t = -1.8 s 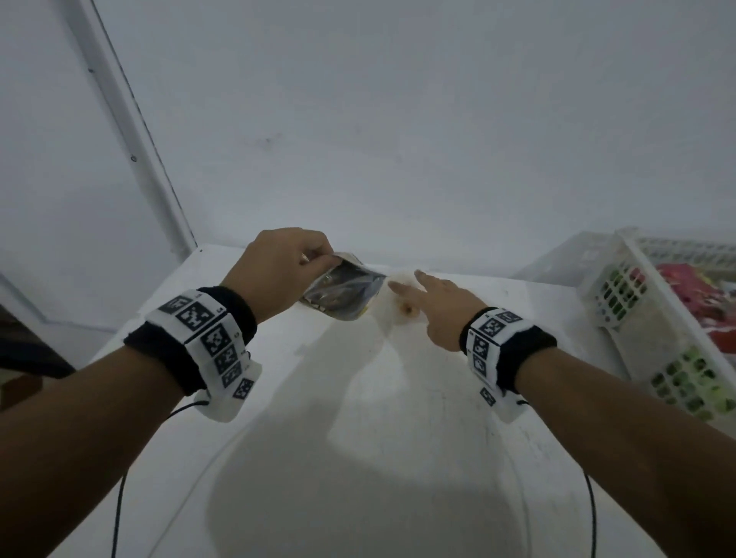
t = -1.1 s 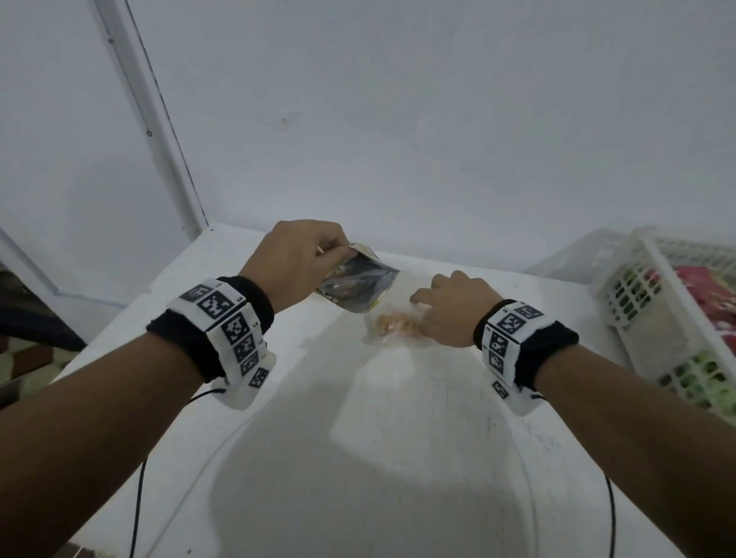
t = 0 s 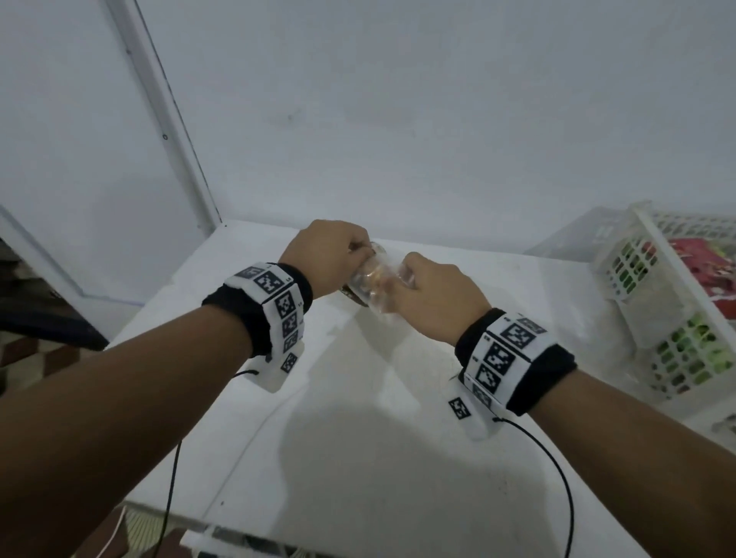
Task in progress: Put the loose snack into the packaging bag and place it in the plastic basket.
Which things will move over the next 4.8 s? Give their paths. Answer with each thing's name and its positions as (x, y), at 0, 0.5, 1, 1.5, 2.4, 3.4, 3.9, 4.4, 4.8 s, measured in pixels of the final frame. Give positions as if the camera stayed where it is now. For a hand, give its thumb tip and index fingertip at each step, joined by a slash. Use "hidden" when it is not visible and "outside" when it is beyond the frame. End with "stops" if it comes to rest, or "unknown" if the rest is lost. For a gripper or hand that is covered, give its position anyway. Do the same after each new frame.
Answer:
jackfruit chips pouch: (359, 288) (351, 262) (353, 264) (358, 278) (362, 256) (369, 243) (371, 238) (371, 235) (365, 235)
small clear-wrapped snack: (379, 282) (368, 276) (366, 281) (363, 281) hidden hidden hidden hidden hidden
left hand: (368, 248)/(366, 259) (361, 227)/(353, 245) (364, 229)/(356, 246) (367, 237)/(365, 252) (365, 193)/(359, 211) (361, 234)/(369, 206) (354, 219)/(363, 218) (354, 217)/(356, 197) (334, 208)/(331, 199)
right hand: (387, 276)/(401, 288) (345, 298)/(368, 252) (400, 292)/(384, 274) (385, 282)/(384, 276) (362, 293)/(369, 235) (390, 241)/(383, 222) (391, 232)/(400, 226) (397, 233)/(399, 198) (389, 229)/(387, 210)

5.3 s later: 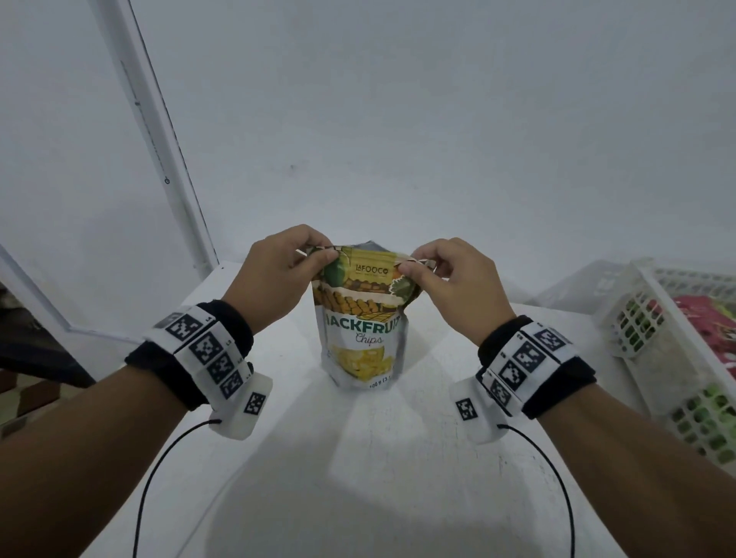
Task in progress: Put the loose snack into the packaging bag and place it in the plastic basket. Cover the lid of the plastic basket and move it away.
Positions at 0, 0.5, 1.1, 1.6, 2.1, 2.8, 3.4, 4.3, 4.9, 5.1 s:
jackfruit chips pouch: (363, 318) (369, 310) (505, 270) outside outside outside outside (513, 288) stops
white plastic basket of snacks: (683, 359) (683, 359) (683, 359) (683, 359) outside outside outside outside stops
left hand: (331, 250)/(330, 256) (365, 333)/(342, 299) (486, 269)/(459, 248) outside/(730, 333) outside outside/(689, 339) (716, 379)/(666, 342) (702, 366)/(648, 347) (714, 359)/(690, 371) (705, 359)/(682, 366)
right hand: (403, 264)/(411, 264) (411, 258)/(427, 270) (527, 274)/(553, 259) outside outside outside outside outside outside outside

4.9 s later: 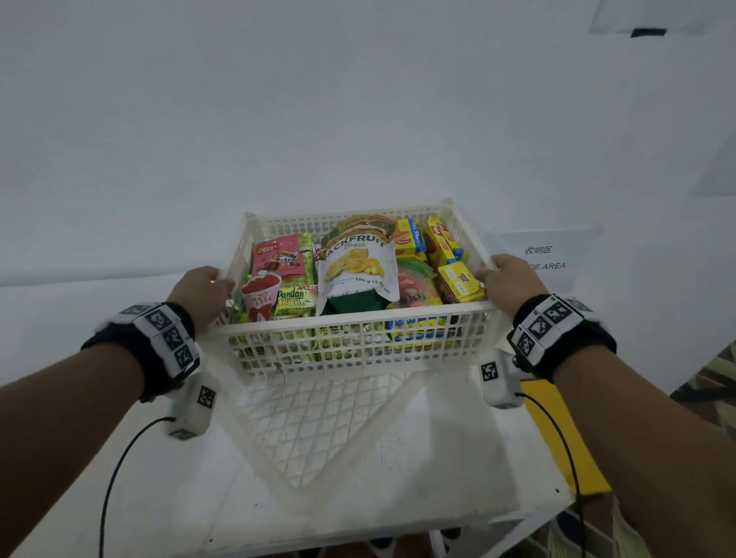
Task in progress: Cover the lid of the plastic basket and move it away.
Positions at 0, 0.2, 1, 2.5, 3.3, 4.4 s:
white plastic basket of snacks: (354, 297) (352, 296) (174, 301) (57, 320) stops
translucent lattice basket lid: (316, 416) (316, 416) (316, 416) (316, 416) (327, 363) (344, 311)
left hand: (230, 278)/(231, 290) (221, 279)/(222, 289) outside outside (241, 413)/(191, 420) (214, 304)/(208, 286)
right hand: (482, 271)/(478, 273) (475, 269)/(474, 271) (278, 290)/(281, 292) (131, 277)/(160, 278) (370, 373)/(385, 362) (466, 341)/(496, 327)

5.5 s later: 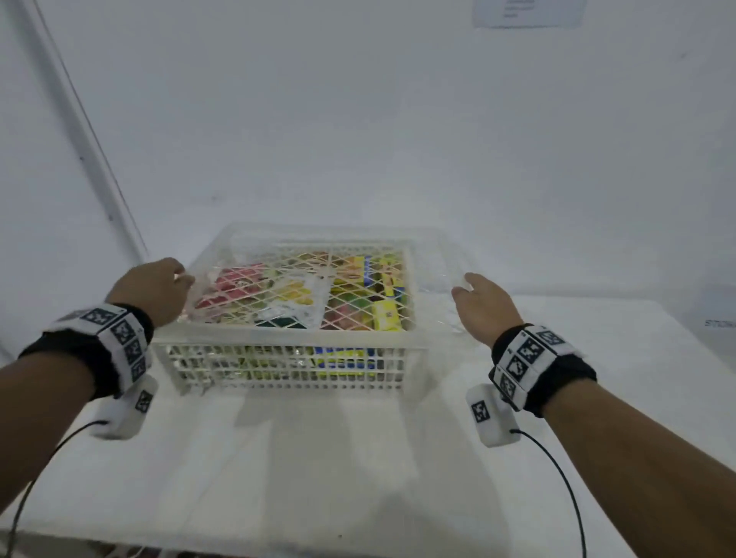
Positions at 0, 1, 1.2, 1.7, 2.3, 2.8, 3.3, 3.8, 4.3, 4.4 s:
white plastic basket of snacks: (299, 326) (307, 323) (305, 323) (310, 325) (441, 337) (545, 353) (654, 366) outside outside outside
translucent lattice basket lid: (322, 285) (292, 286) (290, 286) (296, 287) (462, 300) (598, 322) outside outside outside outside
left hand: (190, 276)/(180, 278) (173, 289)/(165, 306) (170, 290)/(163, 304) (165, 291)/(174, 288) (313, 295)/(311, 297) (436, 314)/(421, 337) (565, 331)/(547, 362) (689, 322)/(677, 352) outside outside
right hand: (463, 289)/(468, 286) (416, 298)/(427, 301) (415, 297)/(429, 298) (423, 302)/(427, 319) (603, 312)/(603, 329) outside outside outside outside outside

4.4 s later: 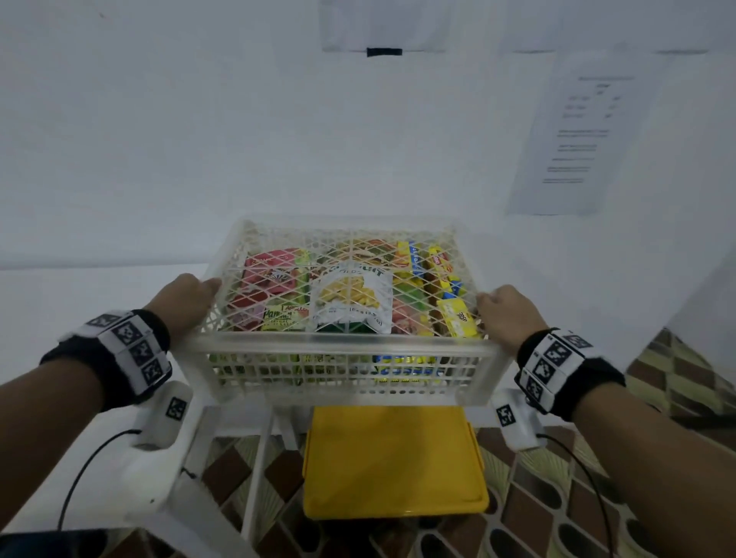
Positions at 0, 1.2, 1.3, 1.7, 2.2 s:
white plastic basket of snacks: (350, 318) (410, 400) (408, 408) (405, 420) (402, 426)
translucent lattice basket lid: (350, 282) (410, 394) (408, 402) (405, 416) (402, 423)
left hand: (208, 281)/(205, 306) (334, 391)/(328, 407) (330, 402)/(325, 416) (334, 419)/(327, 437) (330, 430)/(325, 447)
right hand: (483, 296)/(487, 316) (495, 402)/(498, 411) (490, 411)/(493, 419) (482, 429)/(486, 435) (475, 436)/(480, 443)

